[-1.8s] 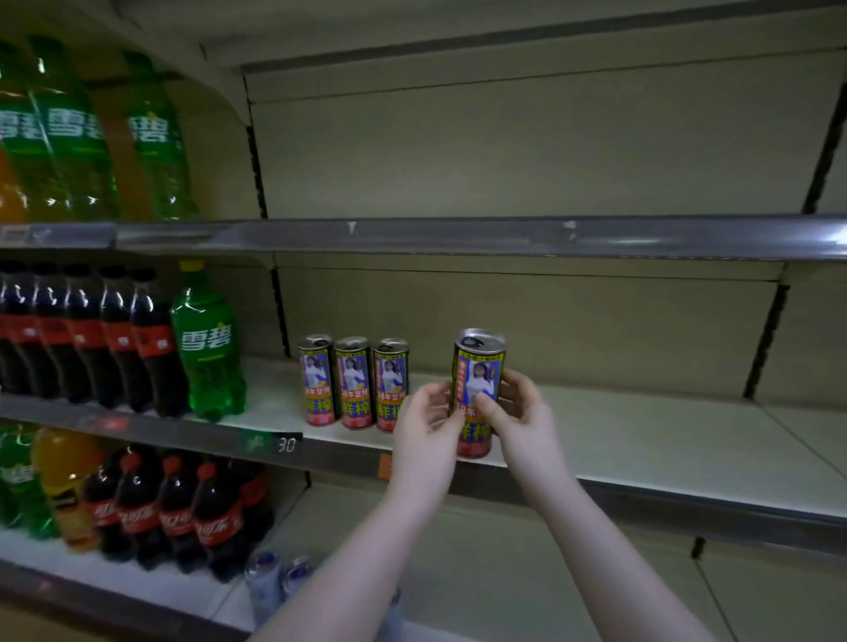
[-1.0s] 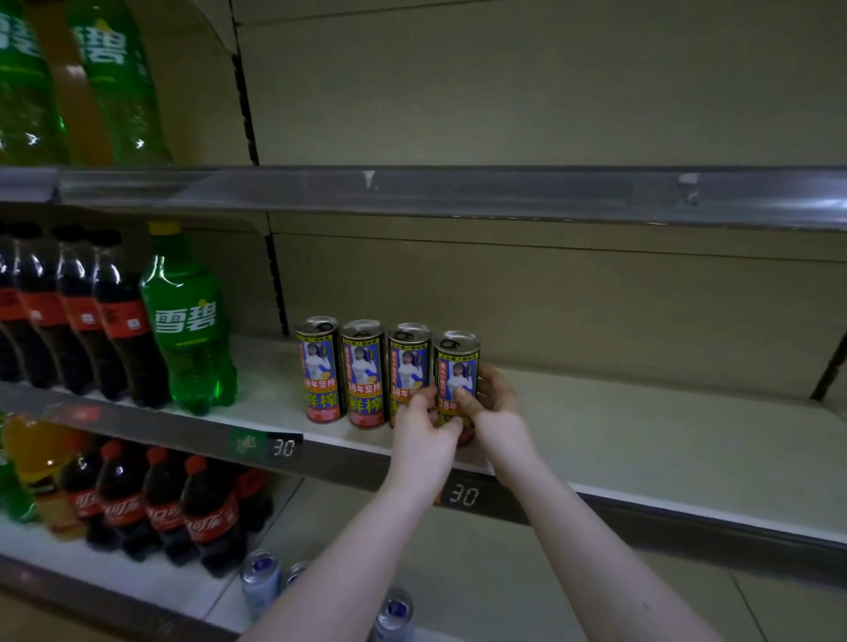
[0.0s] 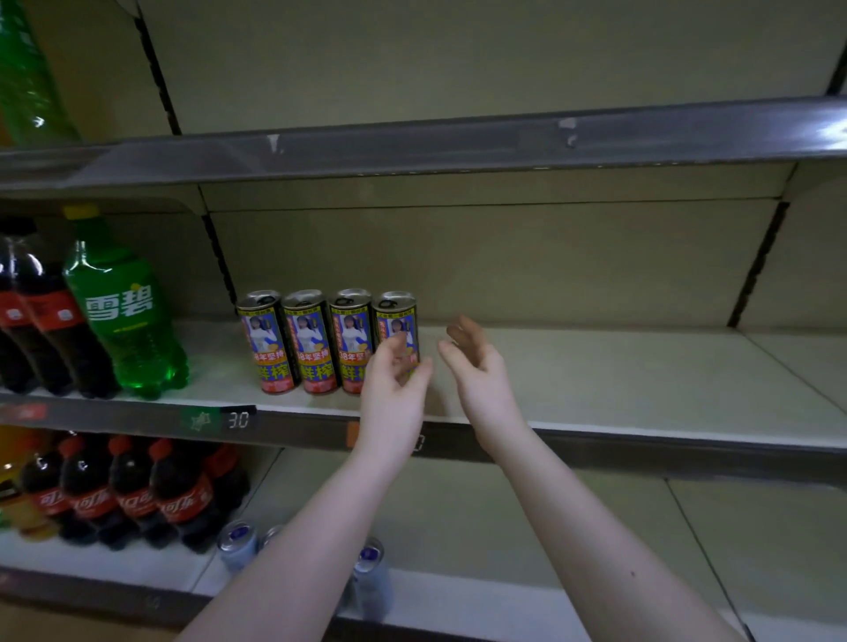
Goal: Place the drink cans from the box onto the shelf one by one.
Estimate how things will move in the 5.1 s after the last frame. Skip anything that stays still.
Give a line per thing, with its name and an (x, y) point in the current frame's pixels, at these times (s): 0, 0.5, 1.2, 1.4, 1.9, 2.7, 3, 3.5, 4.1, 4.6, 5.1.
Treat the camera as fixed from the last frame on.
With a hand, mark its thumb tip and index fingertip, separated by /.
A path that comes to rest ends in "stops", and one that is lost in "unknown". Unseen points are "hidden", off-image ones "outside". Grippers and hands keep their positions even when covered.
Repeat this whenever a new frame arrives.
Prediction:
red herbal tea can: hidden hidden hidden hidden hidden hidden hidden hidden outside (745, 420) (526, 342)
left hand: (429, 359)/(413, 333) (831, 517)/(812, 462) outside outside unknown
right hand: (438, 343)/(453, 316) outside outside unknown

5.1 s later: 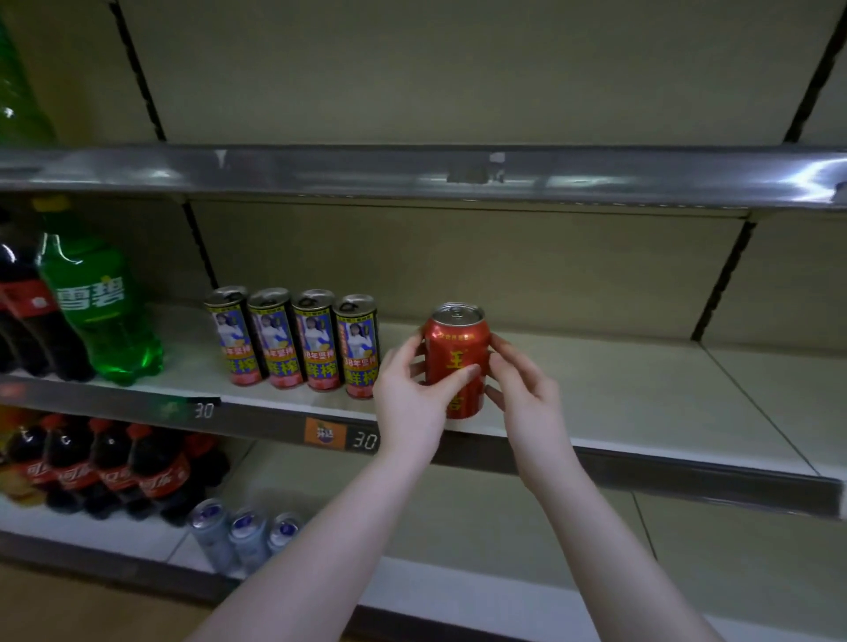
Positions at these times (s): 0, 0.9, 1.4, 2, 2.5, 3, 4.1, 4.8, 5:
red herbal tea can: (457, 360) (445, 354) (447, 358) (442, 350) stops
left hand: (484, 365)/(441, 331) (460, 364)/(438, 329) (470, 369)/(415, 333) (712, 496)/(675, 455) outside outside outside outside outside
right hand: (491, 353)/(484, 331) (481, 346)/(464, 336) (488, 355)/(485, 338) (765, 497)/(751, 465) outside outside outside outside outside

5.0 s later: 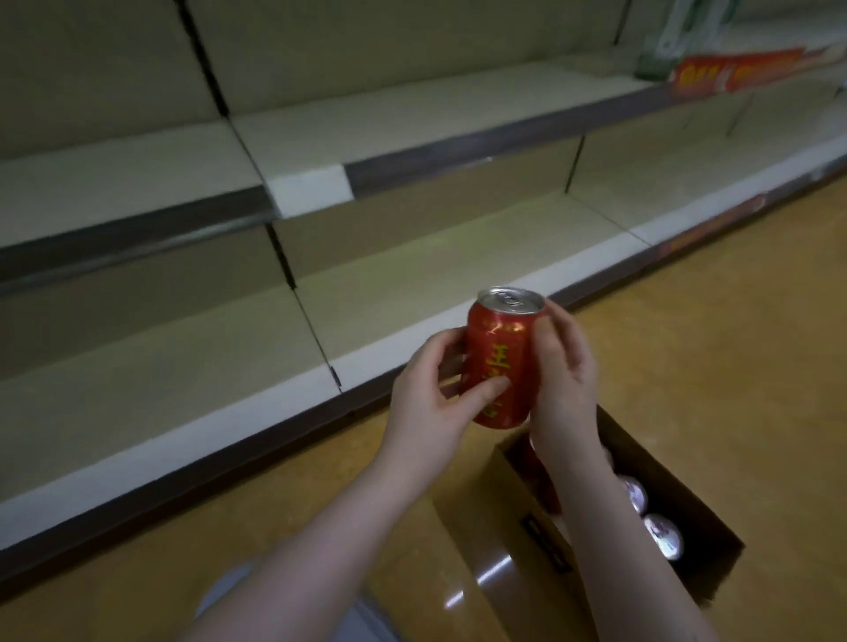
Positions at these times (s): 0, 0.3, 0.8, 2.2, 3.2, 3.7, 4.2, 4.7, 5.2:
red herbal tea can: (503, 357) (280, 273) outside outside outside stops
left hand: (506, 377)/(484, 331) (296, 298)/(237, 249) outside outside outside (398, 303)/(410, 281) (543, 395)/(552, 379) (542, 430)/(553, 417) (528, 422)/(537, 407)
right hand: (523, 323)/(528, 295) (330, 264)/(315, 225) outside outside (69, 137)/(69, 95) (449, 290)/(447, 262) (595, 396)/(595, 375) (571, 473)/(592, 458) (555, 477)/(587, 456)

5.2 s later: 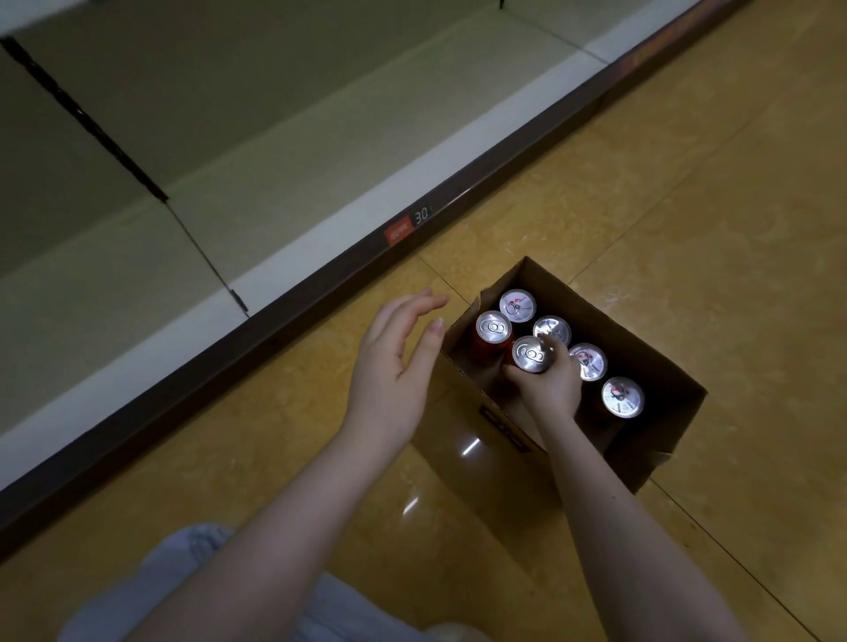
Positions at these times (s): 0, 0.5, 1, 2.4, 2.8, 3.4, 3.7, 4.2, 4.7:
red herbal tea can: (527, 361) (504, 265) (169, 128) outside outside outside outside stops
left hand: (439, 317)/(453, 294) (444, 290)/(427, 208) (218, 163)/(108, 45) unknown
right hand: (505, 364)/(540, 333) (488, 271)/(550, 211) (119, 147)/outside unknown

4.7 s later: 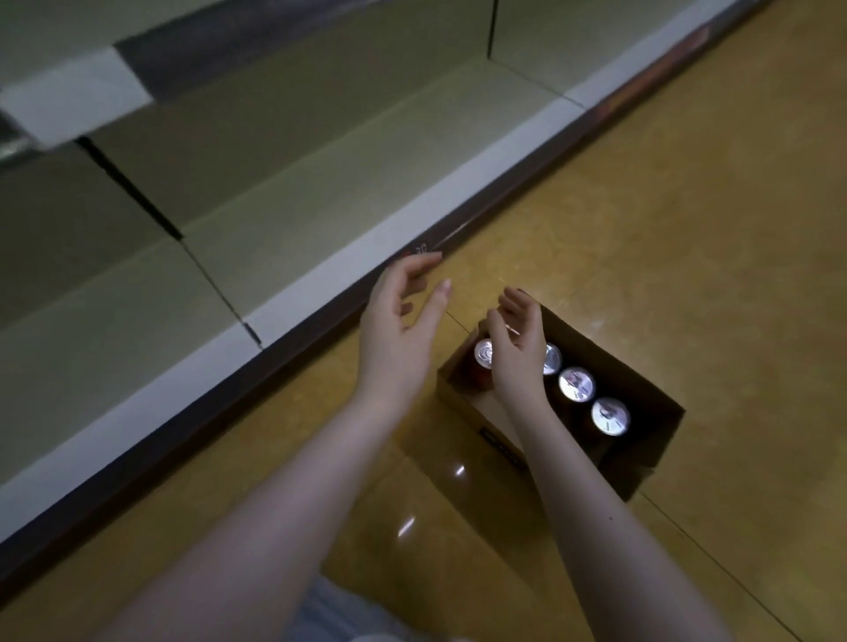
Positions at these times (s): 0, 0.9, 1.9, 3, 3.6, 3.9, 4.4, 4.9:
red herbal tea can: (483, 361) (491, 359) outside outside outside outside outside outside
left hand: (448, 278)/(447, 256) (431, 289)/(438, 257) outside outside outside outside unknown
right hand: (491, 309)/(502, 288) (476, 369)/(507, 339) outside outside outside outside outside outside

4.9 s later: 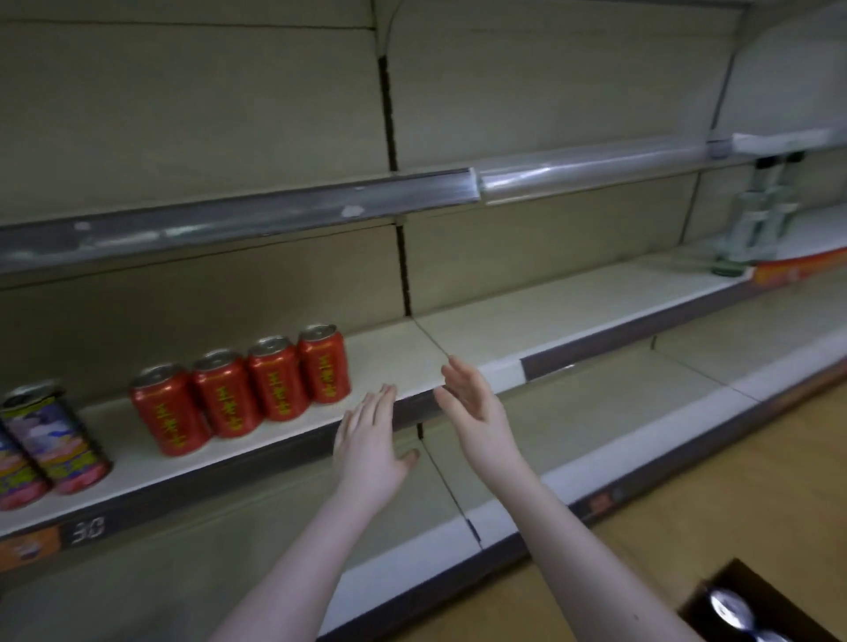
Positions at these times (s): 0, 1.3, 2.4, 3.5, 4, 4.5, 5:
gold Red Bull can: outside outside outside (807, 489) (643, 362) (552, 335) (472, 324)
left hand: (420, 440)/(393, 373) outside outside (823, 454)/(778, 432) (645, 319)/(643, 315) (539, 280)/(535, 289) (457, 294)/(454, 304)
right hand: (434, 388)/(444, 355) outside outside outside/(836, 464) (685, 361)/(660, 352) (594, 336)/(558, 316) (489, 330)/(488, 304)

